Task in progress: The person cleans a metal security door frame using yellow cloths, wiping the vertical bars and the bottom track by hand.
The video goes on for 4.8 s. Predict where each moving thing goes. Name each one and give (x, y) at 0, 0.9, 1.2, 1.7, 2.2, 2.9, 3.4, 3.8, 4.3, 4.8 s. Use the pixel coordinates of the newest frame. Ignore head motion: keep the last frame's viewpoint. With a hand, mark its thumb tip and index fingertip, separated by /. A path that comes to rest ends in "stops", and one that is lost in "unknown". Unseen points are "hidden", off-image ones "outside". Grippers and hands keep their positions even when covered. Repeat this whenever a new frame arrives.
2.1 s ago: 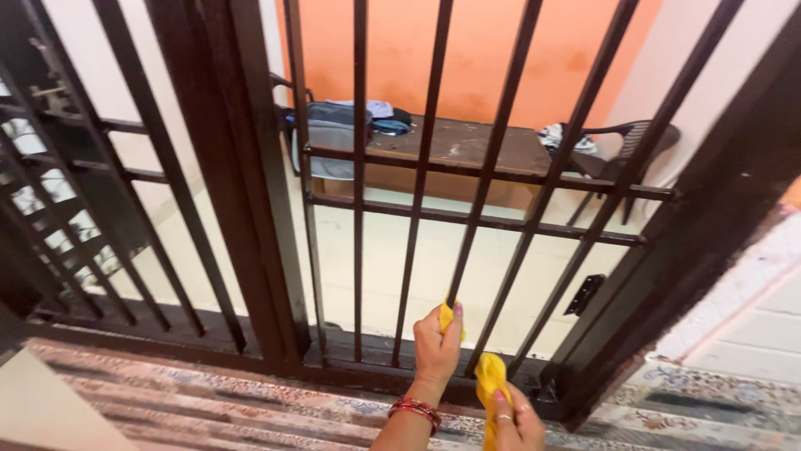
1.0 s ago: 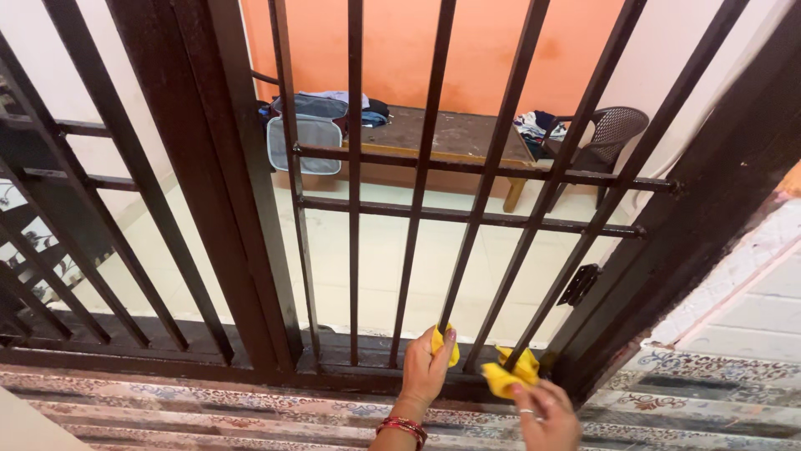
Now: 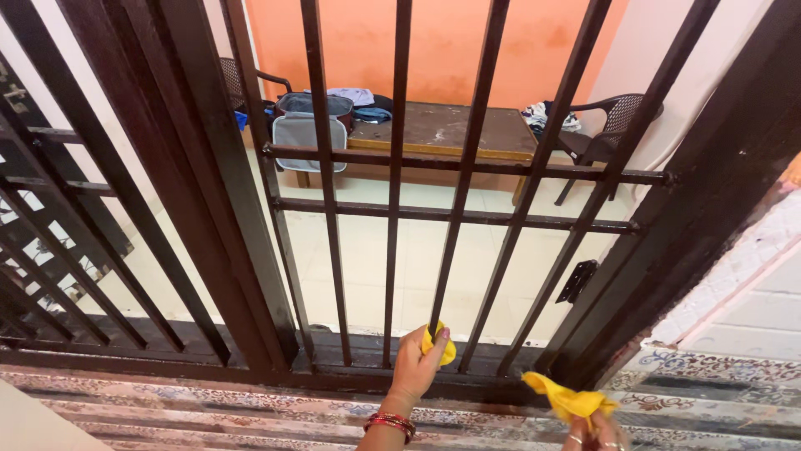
yellow cloth: (439, 345) (442, 344) (442, 346) (440, 347) (435, 344) (328, 403) (325, 387) (419, 380) (347, 366) (288, 334)
yellow cloth: (569, 398) (519, 373) (503, 395) (397, 377) (463, 348) (474, 349) stops
left hand: (447, 330)/(446, 343) (450, 331)/(449, 342) (450, 330)/(448, 341) (448, 329)/(444, 345) (443, 329)/(436, 343) (312, 396)/(305, 395) (380, 384)/(364, 367) (455, 394)/(450, 376) (374, 379)/(370, 369) (303, 352)/(290, 333)
right hand: (583, 409)/(594, 402) (521, 408)/(524, 377) (493, 412)/(506, 385) (421, 407)/(424, 386) (450, 399)/(467, 365) (471, 414)/(487, 368) (468, 416)/(487, 363) (472, 418)/(490, 365) stops

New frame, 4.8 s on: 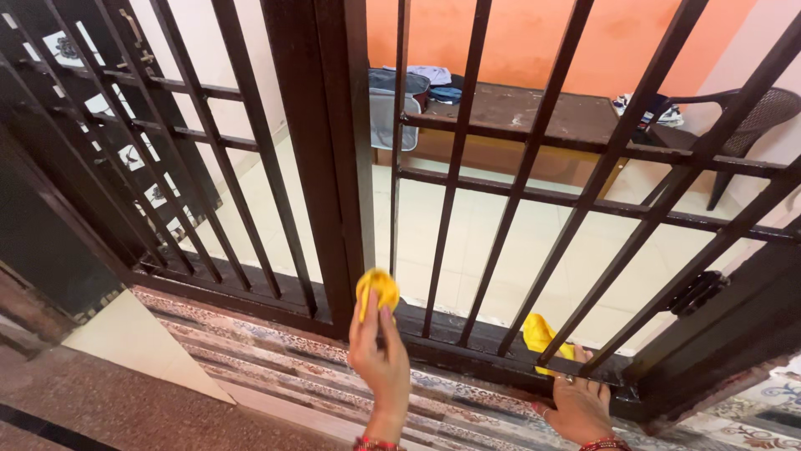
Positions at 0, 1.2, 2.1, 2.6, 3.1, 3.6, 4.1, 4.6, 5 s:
yellow cloth: (377, 292) (428, 301) (478, 295) (461, 331) (540, 294) (500, 332) (490, 339) (477, 339) (469, 342)
yellow cloth: (544, 341) (547, 336) (542, 334) (544, 338) (545, 338) (548, 337) (533, 349) (577, 332) (533, 347)
left hand: (389, 311)/(379, 291) (436, 310)/(427, 292) (484, 303)/(474, 277) (468, 344)/(456, 325) (543, 315)/(535, 291) (496, 353)/(497, 329) (492, 358)/(491, 340) (491, 353)/(486, 344) (490, 364)/(477, 344)
right hand: (533, 407)/(559, 362) (534, 405)/(566, 355) (534, 404)/(561, 363) (535, 409)/(561, 348) (539, 404)/(562, 352) (542, 405)/(563, 349) (548, 394)/(547, 364) (591, 377)/(589, 344) (546, 374)/(537, 350)

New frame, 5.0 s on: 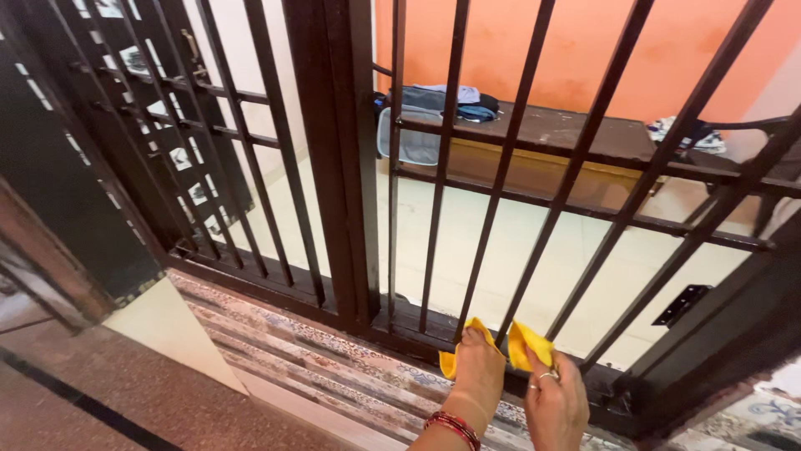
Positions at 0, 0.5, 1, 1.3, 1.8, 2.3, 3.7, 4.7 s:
yellow cloth: (527, 346) (620, 350) (571, 370) (594, 393) (627, 375) (626, 430) (416, 327) (576, 379)
left hand: (488, 364)/(477, 343) (489, 358)/(479, 341) (487, 365)/(482, 350) (486, 358)/(480, 346) (486, 358)/(479, 346) (487, 356)/(478, 340) (490, 365)/(483, 356) (457, 359)/(458, 342)
right hand: (537, 373)/(530, 348) (624, 381)/(642, 354) (570, 391)/(575, 383) (600, 413)/(608, 397) (619, 388)/(631, 369) (612, 436)/(614, 414) (398, 363)/(410, 337) (534, 416)/(562, 373)

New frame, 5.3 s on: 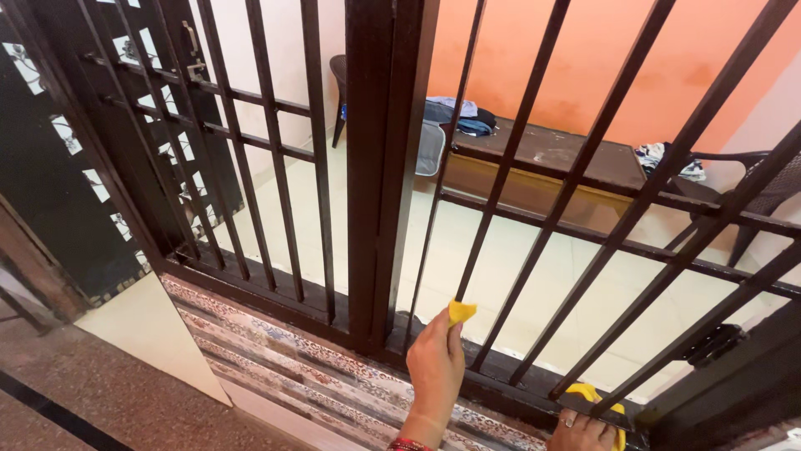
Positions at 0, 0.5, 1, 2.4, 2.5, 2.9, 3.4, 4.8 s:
yellow cloth: (459, 313) (420, 334) (414, 301) (457, 329) (457, 328) (490, 336) (502, 324) (489, 353)
yellow cloth: (593, 405) (590, 398) (590, 399) (596, 401) (598, 398) (598, 399) (590, 398) (521, 367)
left hand: (457, 322)/(451, 305) (417, 340)/(414, 323) (414, 310)/(408, 290) (458, 337)/(454, 330) (455, 340)/(451, 327) (488, 346)/(481, 319) (507, 330)/(501, 332) (485, 358)/(480, 352)
right hand: (571, 406)/(586, 393) (571, 395)/(581, 390) (552, 437)/(578, 387) (534, 430)/(583, 396) (530, 430)/(585, 394) (525, 436)/(588, 394) (523, 426)/(580, 388) (515, 388)/(521, 372)

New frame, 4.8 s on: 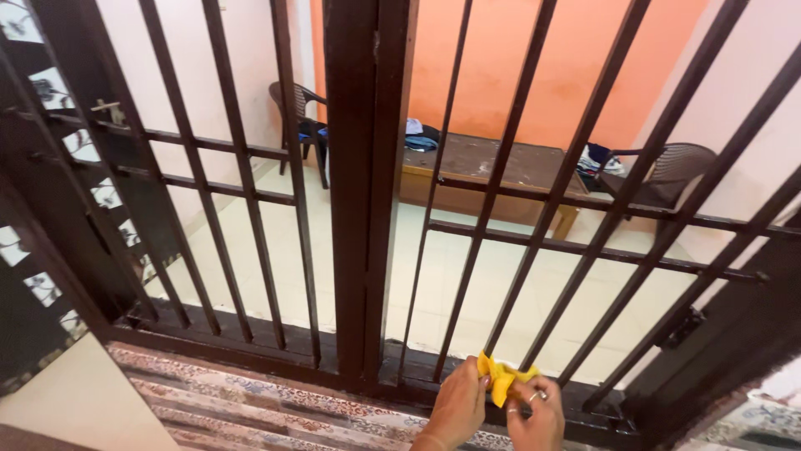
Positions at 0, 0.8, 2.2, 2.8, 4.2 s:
yellow cloth: (488, 372) (518, 307) (512, 299) (507, 299) (495, 321)
yellow cloth: (517, 380) (552, 371) (685, 429) (614, 407) (601, 383)
left hand: (486, 378)/(479, 373) (520, 296)/(517, 315) (524, 293)/(521, 292) (521, 290)/(519, 292) (506, 312)/(506, 312)
right hand: (514, 401)/(517, 385) (553, 387)/(560, 372) outside/(716, 414) (619, 420)/(636, 393) (601, 411)/(604, 376)

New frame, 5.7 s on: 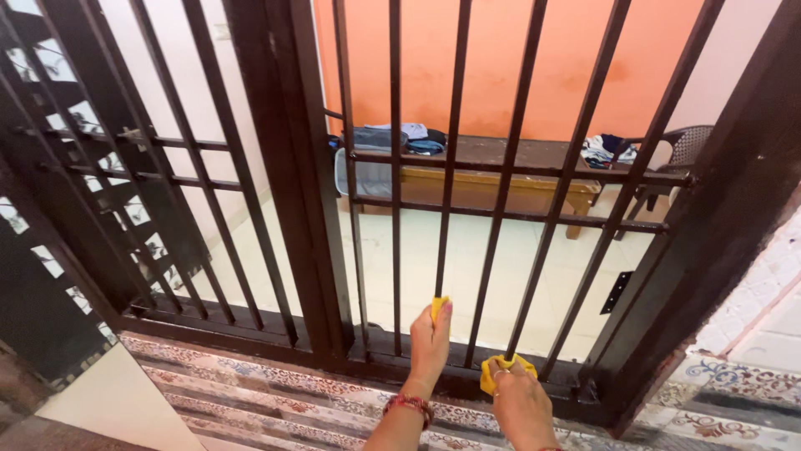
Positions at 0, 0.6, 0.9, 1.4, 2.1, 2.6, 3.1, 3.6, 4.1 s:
yellow cloth: (439, 308) (411, 364) (394, 298) (404, 328) (361, 282) (370, 309) (364, 350) (362, 351) (356, 350)
yellow cloth: (506, 372) (507, 376) (505, 374) (504, 372) (505, 373) (505, 373) (505, 372) (504, 402) (403, 341)
left hand: (447, 302)/(450, 315) (394, 357)/(398, 344) (388, 298)/(397, 290) (402, 325)/(404, 324) (358, 291)/(364, 286) (370, 313)/(366, 307) (388, 367)/(379, 340) (391, 365)/(383, 341) (393, 361)/(390, 352)
right hand: (500, 388)/(495, 369) (500, 393)/(495, 369) (500, 391)/(495, 368) (500, 386)/(495, 368) (500, 385)/(499, 378) (498, 385)/(496, 368) (498, 389)/(495, 363) (496, 408)/(500, 378) (374, 382)/(381, 367)

